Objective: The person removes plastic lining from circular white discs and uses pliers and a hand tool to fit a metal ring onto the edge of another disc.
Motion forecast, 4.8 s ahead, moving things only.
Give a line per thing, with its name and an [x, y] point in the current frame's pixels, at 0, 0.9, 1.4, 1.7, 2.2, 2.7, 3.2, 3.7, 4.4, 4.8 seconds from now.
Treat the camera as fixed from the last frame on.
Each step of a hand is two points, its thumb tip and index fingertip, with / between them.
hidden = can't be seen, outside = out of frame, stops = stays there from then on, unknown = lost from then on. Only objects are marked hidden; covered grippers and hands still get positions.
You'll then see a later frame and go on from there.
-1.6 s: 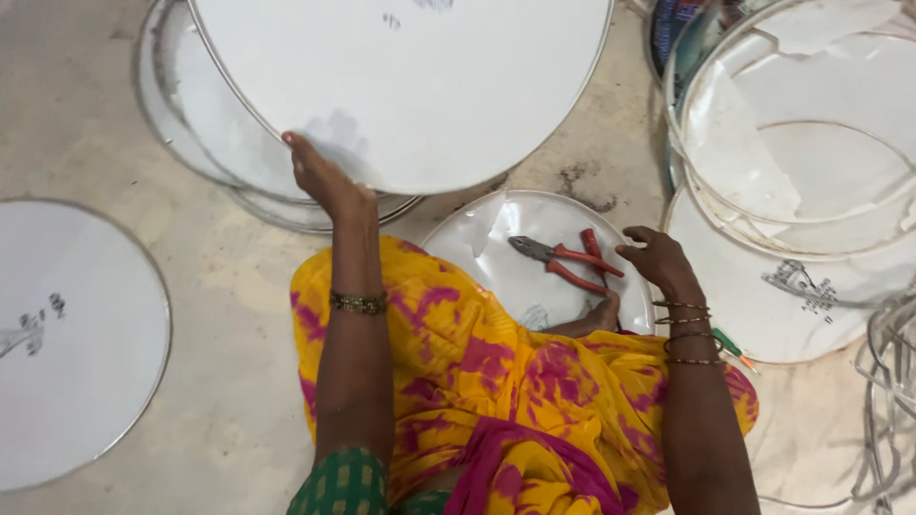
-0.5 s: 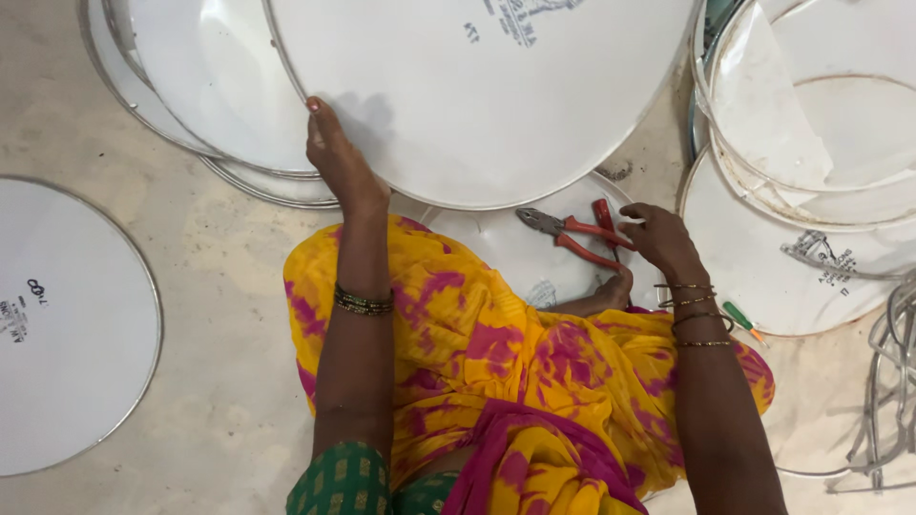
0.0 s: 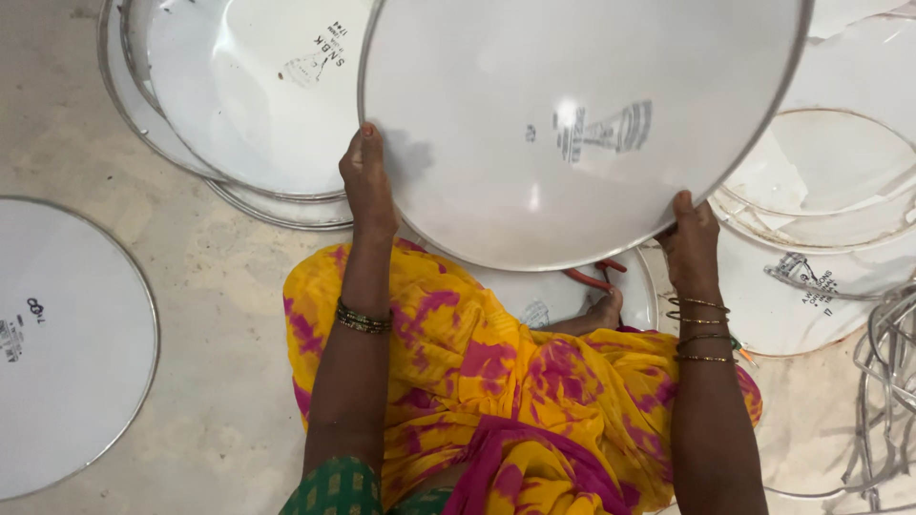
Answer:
white metal-rimmed drumhead with printed logo: [580, 100] [596, 111] [605, 132] [608, 148] [600, 153] [580, 155] [450, 138] [449, 137] [417, 128] [386, 134]
red-handled pliers: [587, 275] [587, 275] [587, 275] [587, 275] [587, 275] [587, 275] [587, 275] [541, 225] [623, 171] [582, 193]
left hand: [365, 124]/[378, 157] [362, 121]/[389, 104] [368, 118]/[392, 100] [364, 111]/[381, 93] [351, 103]/[369, 83] [346, 110]/[356, 85] [315, 119]/[314, 101] [311, 125]/[310, 97] [265, 130]/[262, 113] [235, 130]/[234, 106]
right hand: [686, 192]/[672, 187] [746, 189]/[729, 179] [782, 188]/[772, 159] [809, 191]/[782, 160] [849, 207]/[811, 158] [861, 217]/[795, 178] [627, 220]/[633, 208] [561, 262]/[558, 240] [654, 217]/[651, 196] [622, 247]/[611, 230]

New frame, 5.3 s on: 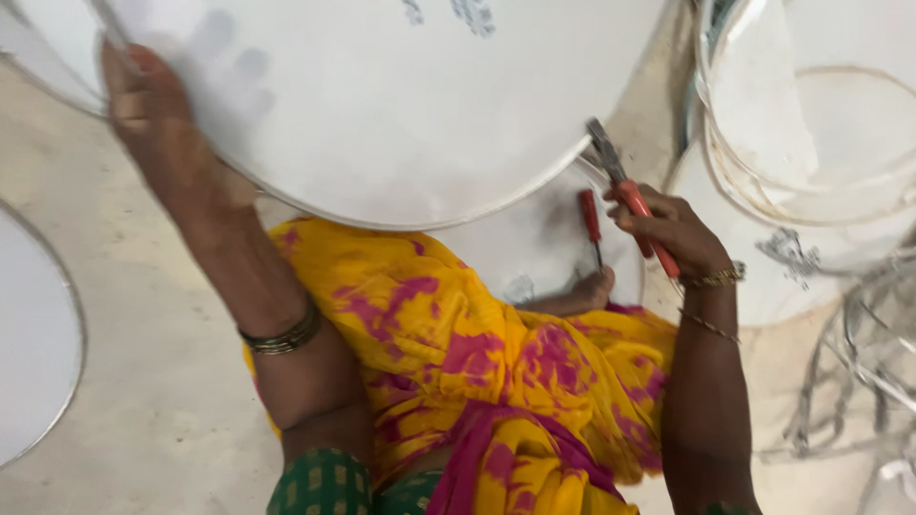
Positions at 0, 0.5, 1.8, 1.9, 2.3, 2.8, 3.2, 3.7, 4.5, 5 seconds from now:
white metal-rimmed drumhead with printed logo: [394, 64] outside outside outside outside [839, 62] [841, 45] outside outside [625, 70]
red-handled pliers: [624, 189] [636, 182] [629, 186] [623, 176] [620, 171] [628, 185] [627, 184] [628, 157] [620, 195] [665, 234]
left hand: [153, 49]/[147, 15] [125, 13]/[165, 7] outside outside [776, 254]/[892, 262] [872, 94]/[862, 52] outside unknown
right hand: [622, 223]/[609, 201] [624, 215]/[632, 192] [616, 213]/[619, 211] [611, 208]/[609, 208] [602, 185]/[599, 202] [609, 205]/[603, 216] [596, 209]/[600, 218] [598, 196]/[601, 191] [597, 237]/[604, 225] [615, 267]/[635, 250]

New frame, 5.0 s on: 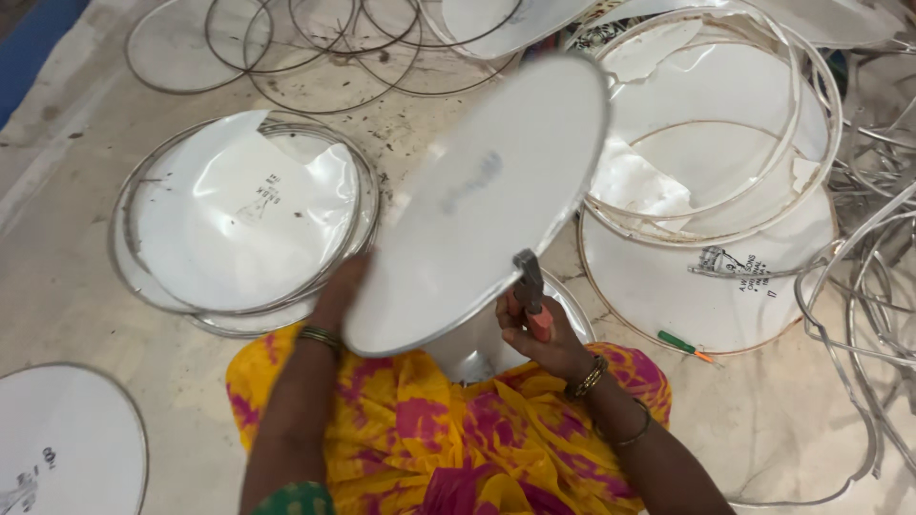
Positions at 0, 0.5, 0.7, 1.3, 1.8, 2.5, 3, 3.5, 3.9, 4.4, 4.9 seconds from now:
white metal-rimmed drumhead with printed logo: [479, 205] [490, 217] [345, 165] [607, 265] [416, 98] [414, 195] [470, 215] [241, 127] [621, 316] [312, 107] [436, 199]
red-handled pliers: [534, 298] [538, 323] [507, 300] [500, 283] [495, 271] [459, 319] [492, 312] [457, 275] [467, 280] [480, 286] [416, 338]
left hand: [369, 252]/[373, 263] [362, 238]/[372, 250] [170, 200]/[195, 216] [527, 331]/[523, 333] [260, 71]/[239, 32] [321, 240]/[340, 259] [369, 286]/[381, 293] [85, 207]/[70, 172] [589, 387]/[615, 364] [120, 120]/[137, 110] [381, 289]/[388, 305]
right hand: [506, 337]/[511, 318] [506, 336]/[508, 308] [495, 323]/[494, 300] [487, 302]/[497, 318] [480, 296]/[494, 305] [440, 354]/[449, 327] [460, 332]/[465, 316] [451, 300]/[466, 302] [499, 302]/[506, 312] [473, 318]/[482, 320] [406, 367]/[408, 330]

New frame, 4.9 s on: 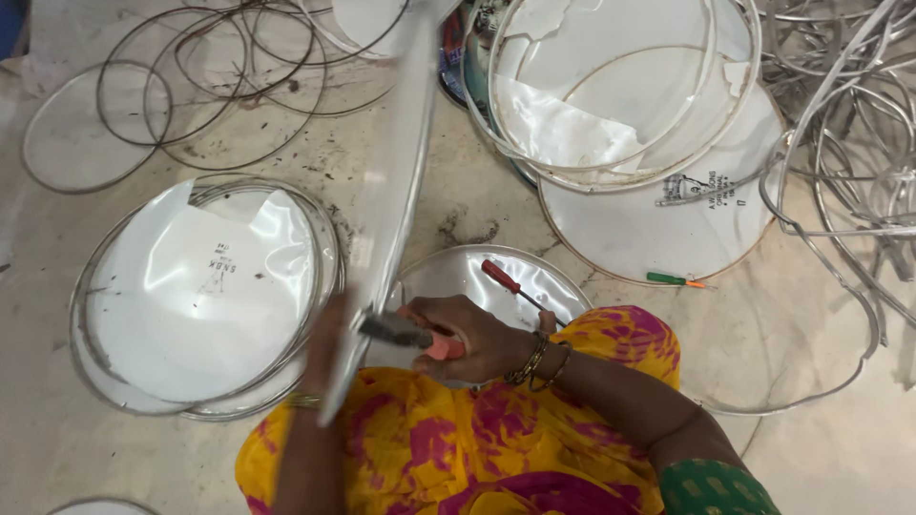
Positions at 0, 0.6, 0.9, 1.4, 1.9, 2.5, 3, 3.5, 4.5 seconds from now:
white metal-rimmed drumhead with printed logo: [394, 193] [283, 189] [200, 161] [592, 271] [243, 162] [478, 275] [336, 190] [545, 198] [369, 255]
red-handled pliers: [418, 338] [469, 264] [451, 262] [463, 261] [475, 260] [459, 489] [531, 395] [515, 416] [476, 468]
left hand: [367, 298]/[379, 312] [177, 294]/[207, 305] [39, 274]/[76, 275] [592, 412]/[576, 384] [95, 294]/[100, 284] [342, 270]/[353, 269] [206, 265]/[225, 250] [392, 370]/[363, 348] [324, 258]/[351, 259]
right hand: [417, 368]/[408, 331] [460, 300]/[459, 291] [463, 289]/[476, 292] [492, 274]/[501, 278] [487, 298]/[502, 296] [479, 499]/[457, 447] [544, 395]/[524, 368] [529, 257]/[540, 252] [506, 465]/[487, 422]

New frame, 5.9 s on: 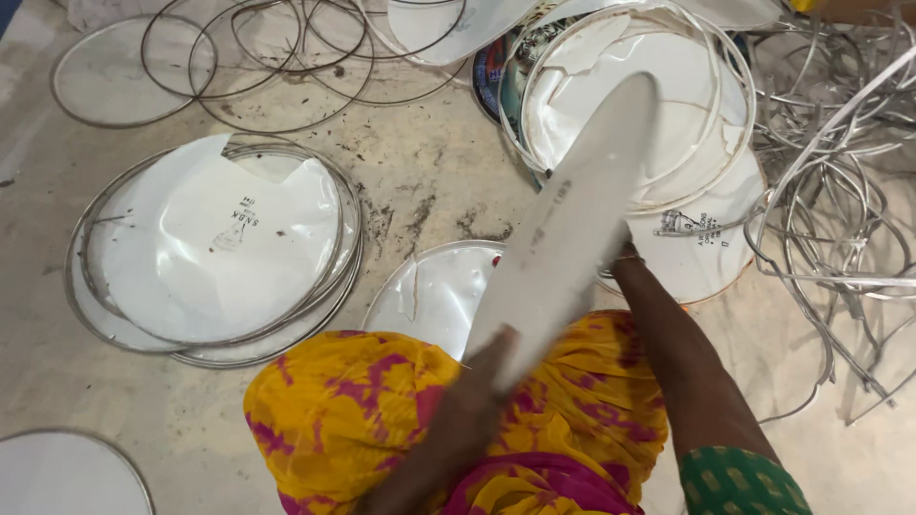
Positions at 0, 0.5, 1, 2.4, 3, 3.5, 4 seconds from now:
white metal-rimmed drumhead with printed logo: [565, 229] [292, 169] [496, 291] [389, 155] [383, 274] [378, 229] [505, 191]
red-handled pliers: hidden [576, 299] [470, 478] [530, 223] [464, 483] [542, 411] [536, 210]
left hand: [492, 393]/[497, 351] [83, 208]/[116, 219] [502, 290]/[501, 308] [217, 259]/[240, 241] [401, 260]/[405, 271] [320, 240]/[327, 250] [374, 315]/[378, 298]
right hand: [571, 220]/[589, 222] [587, 324]/[588, 313] [501, 487]/[469, 427] [535, 254]/[549, 245] [491, 500]/[465, 442] [556, 413]/[528, 375] [542, 240]/[551, 237]

